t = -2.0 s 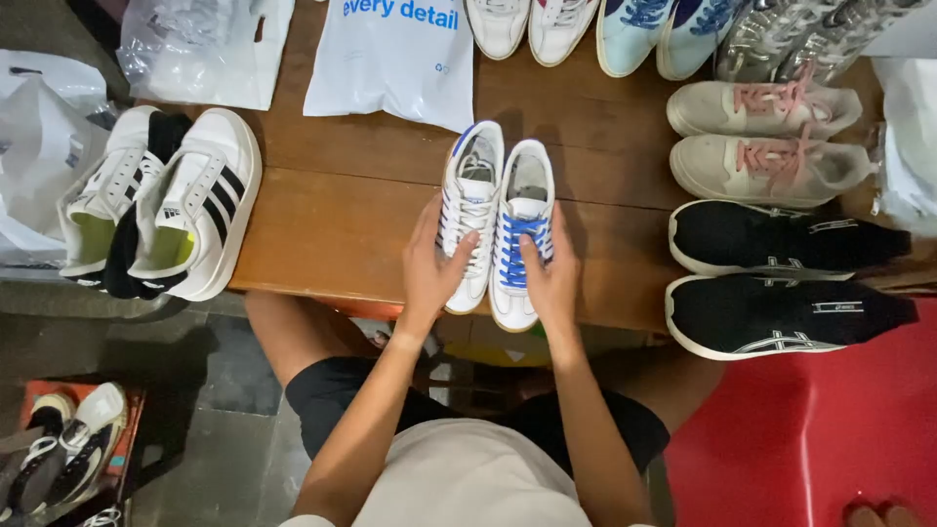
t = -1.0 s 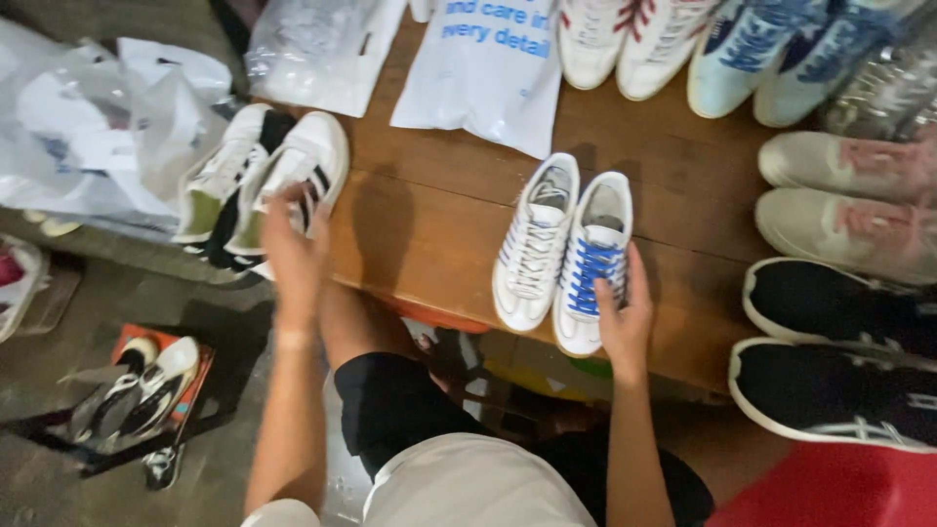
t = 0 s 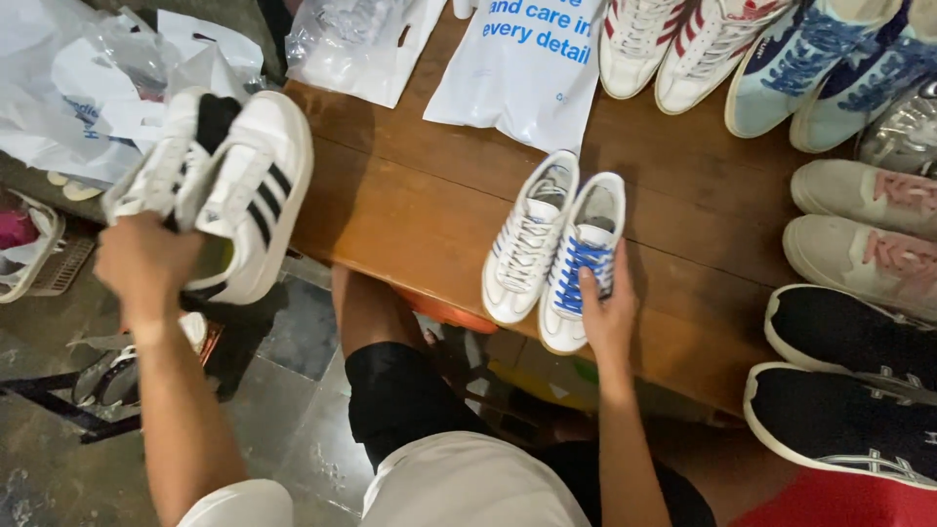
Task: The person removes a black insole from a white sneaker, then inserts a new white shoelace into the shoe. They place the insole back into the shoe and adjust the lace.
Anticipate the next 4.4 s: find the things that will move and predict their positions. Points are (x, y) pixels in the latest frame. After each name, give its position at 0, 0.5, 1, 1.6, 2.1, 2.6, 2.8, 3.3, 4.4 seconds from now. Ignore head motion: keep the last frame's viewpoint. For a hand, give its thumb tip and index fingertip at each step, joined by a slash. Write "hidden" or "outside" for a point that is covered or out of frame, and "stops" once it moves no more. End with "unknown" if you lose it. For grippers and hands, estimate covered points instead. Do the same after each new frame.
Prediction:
white blue-striped sneaker with white laces: (530, 239) (413, 215) (311, 174) (292, 162) stops
white blue-striped sneaker with blue laces: (583, 263) (463, 231) (358, 191) (348, 186) (339, 181) stops
white Adidas sneaker with black stripes: (249, 198) (139, 257) (118, 278) (378, 252) (541, 312) (551, 261) (548, 257) (528, 237) (510, 234)
white Adidas sneaker with black stripes: (158, 164) (21, 234) (3, 243) (302, 172) (614, 269) (624, 243) (620, 238) (612, 234) (612, 234)
black insole: (209, 135) (67, 189) (40, 202) (372, 171) (586, 296) (581, 249) (582, 242) (567, 226) (710, 256)
white shoelace: hidden hidden hidden hidden (579, 283) (586, 255) (586, 252) (564, 251) (698, 280)
left hand: (193, 229)/(180, 249) (91, 302)/(66, 317) (75, 315)/(18, 315) (291, 276)/(274, 265) (529, 239)/(541, 238) (524, 178)/(525, 135) (579, 275)/(515, 217) (520, 241)/(503, 202) (497, 238)/(482, 203)
right hand: (584, 271)/(617, 239) (466, 237)/(495, 204) (354, 195)/(392, 167) (494, 234)/(506, 211) (671, 313)/(686, 292) (624, 286)/(657, 244) (601, 274)/(643, 230) (541, 287)/(583, 266) (734, 320)/(789, 308)

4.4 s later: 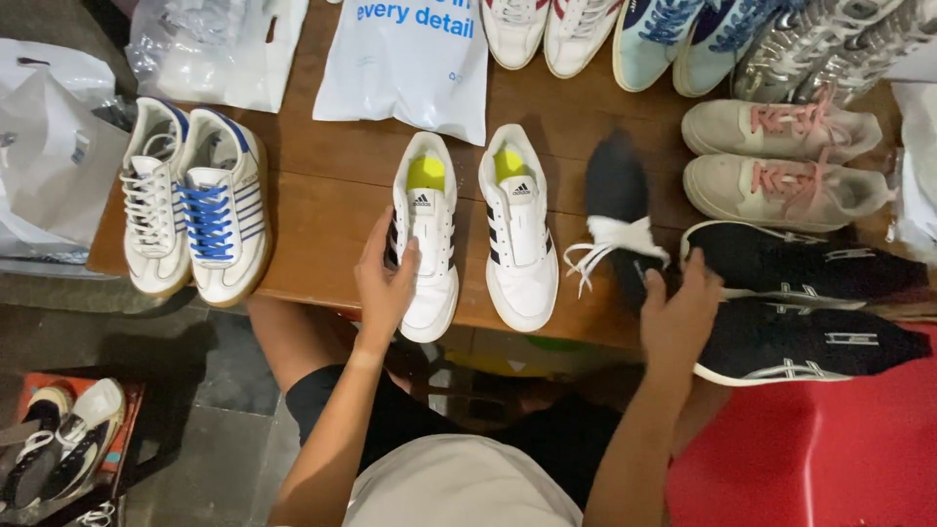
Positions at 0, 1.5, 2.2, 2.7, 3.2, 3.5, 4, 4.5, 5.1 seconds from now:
white Adidas sneaker with black stripes: (425, 234) (383, 224) (384, 232) stops
white Adidas sneaker with black stripes: (518, 227) (477, 231) (536, 339) stops
black insole: (621, 217) (625, 231) (594, 212) (583, 200) (541, 185) (561, 212) (522, 155) (542, 212) (548, 291)
black insole: hidden hidden hidden hidden (542, 140) (575, 136) hidden hidden hidden
white shoelace: (615, 242) (617, 248) (592, 231) (594, 240) (595, 264) (572, 281) (566, 219) (581, 251) (537, 313)
left hand: (413, 240)/(390, 207) (362, 234)/(336, 197) (441, 281)/(447, 260) (547, 173)/(553, 167) (517, 182)/(520, 146) (538, 180)/(544, 140) (495, 159)/(486, 145) (492, 190)/(486, 173) (516, 234)/(514, 221)
right hand: (652, 273)/(696, 252) (471, 261)/(525, 213) (602, 277)/(622, 240) (611, 278)/(631, 258) (612, 289)/(706, 213) (564, 356)/(571, 275) (599, 316)/(577, 299) (605, 299)/(635, 260) (561, 313)/(555, 308)

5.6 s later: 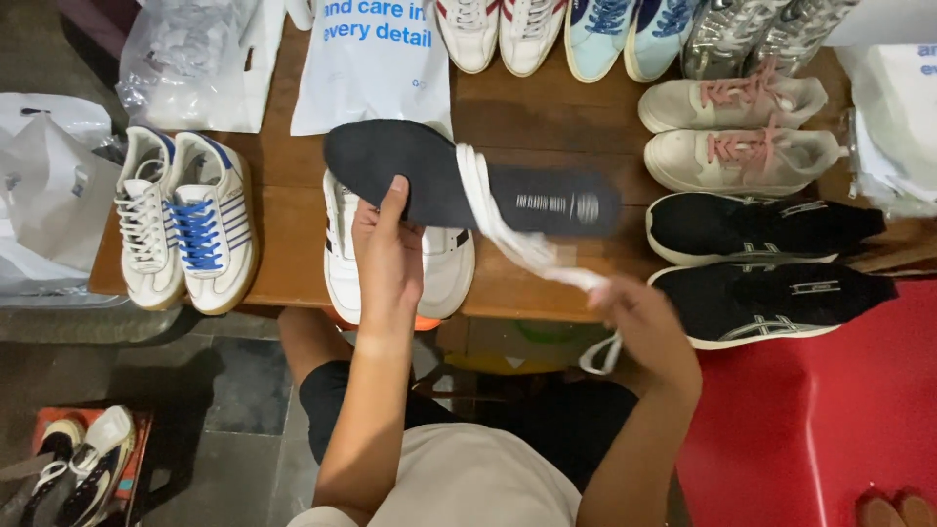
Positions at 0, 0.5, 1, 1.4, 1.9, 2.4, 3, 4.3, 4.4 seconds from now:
white Adidas sneaker with black stripes: (343, 256) (343, 256) (343, 256) (343, 256) (343, 256) (343, 256) (343, 256) (343, 256) (336, 235)
black insole: (461, 183) (379, 192) (314, 199) (320, 202) (454, 217) (472, 272) (504, 236) (517, 289) (517, 289)
black insole: hidden hidden hidden hidden hidden (460, 314) (469, 257) (447, 274) (457, 244)
white shoelace: (527, 249) (601, 172) (685, 153) (555, 160) (534, 149) stops
left hand: (402, 170)/(398, 171) (364, 195)/(351, 176) (288, 204)/(261, 177) (290, 206)/(259, 179) (438, 217)/(422, 201) (466, 251)/(524, 272) (493, 268)/(461, 235) (394, 242)/(399, 220) (347, 201)/(356, 174)
right hand: (601, 301)/(597, 311) (664, 92)/(649, 127) (760, 134)/(716, 116) (569, 57)/(565, 81) (502, 227)/(494, 216) (480, 243)/(469, 213) (514, 237)/(530, 212) (476, 300)/(440, 236) (486, 274)/(459, 204)

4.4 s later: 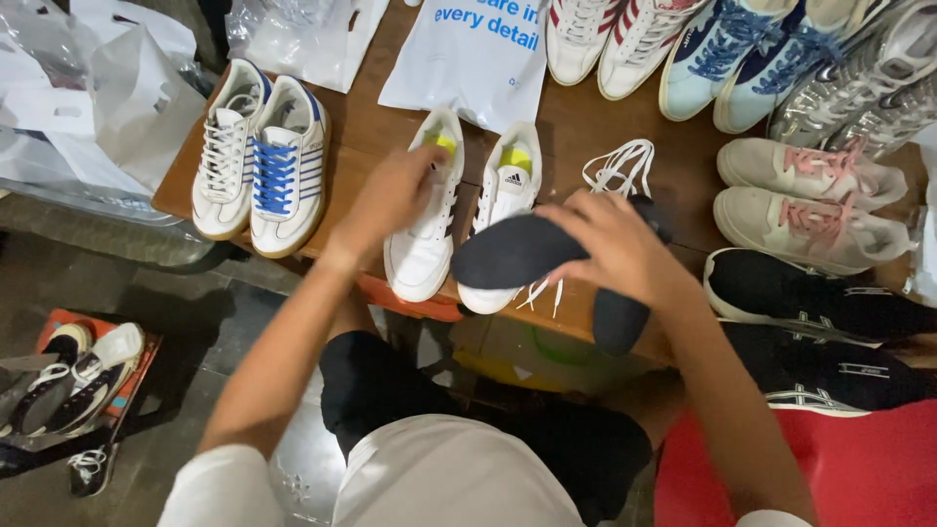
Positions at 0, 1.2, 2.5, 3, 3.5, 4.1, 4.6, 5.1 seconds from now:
white Adidas sneaker with black stripes: (426, 212) (424, 215) (421, 212) (421, 213) (431, 202) (409, 191) (409, 191) (414, 196)
black insole: (530, 249) (466, 71) (452, 111) (445, 124) (446, 120) (459, 121) (440, 134) (450, 127)
left hand: (430, 182)/(445, 158) (429, 185)/(434, 173) (421, 187)/(432, 171) (420, 187)/(431, 173) (464, 262)/(390, 195) (409, 187)/(401, 153) (414, 190)/(383, 142) (420, 182)/(417, 137)
right hand: (550, 284)/(543, 211) (461, 77)/(452, 100) (479, 69)/(452, 64) (466, 87)/(450, 88) (454, 129)/(416, 128) (452, 133)/(441, 139) (425, 110)/(416, 97) (480, 150)/(466, 130)

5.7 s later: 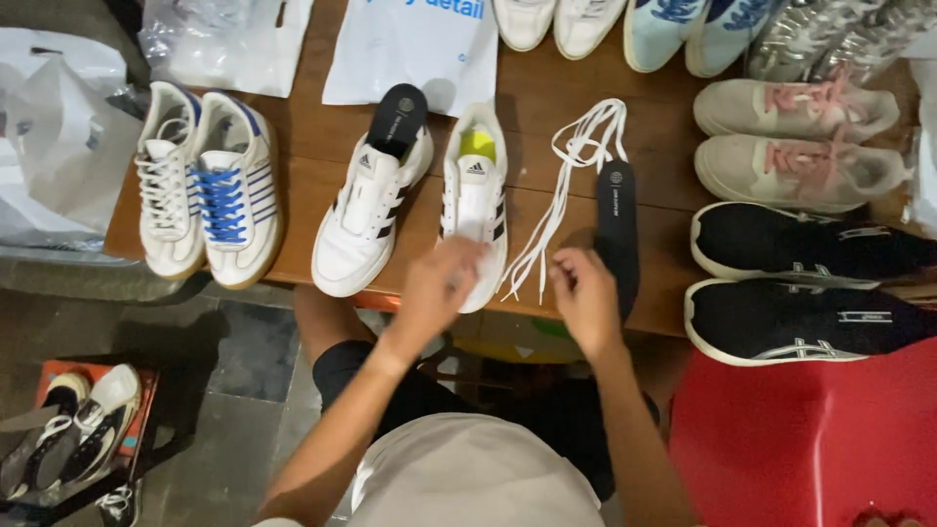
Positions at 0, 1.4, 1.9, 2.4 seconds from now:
white shoelace: (571, 176) (637, 146) (689, 160) (614, 139)
left hand: (481, 267)/(490, 259) (515, 302)/(525, 285) (515, 308)/(525, 286) (583, 185)/(587, 121)

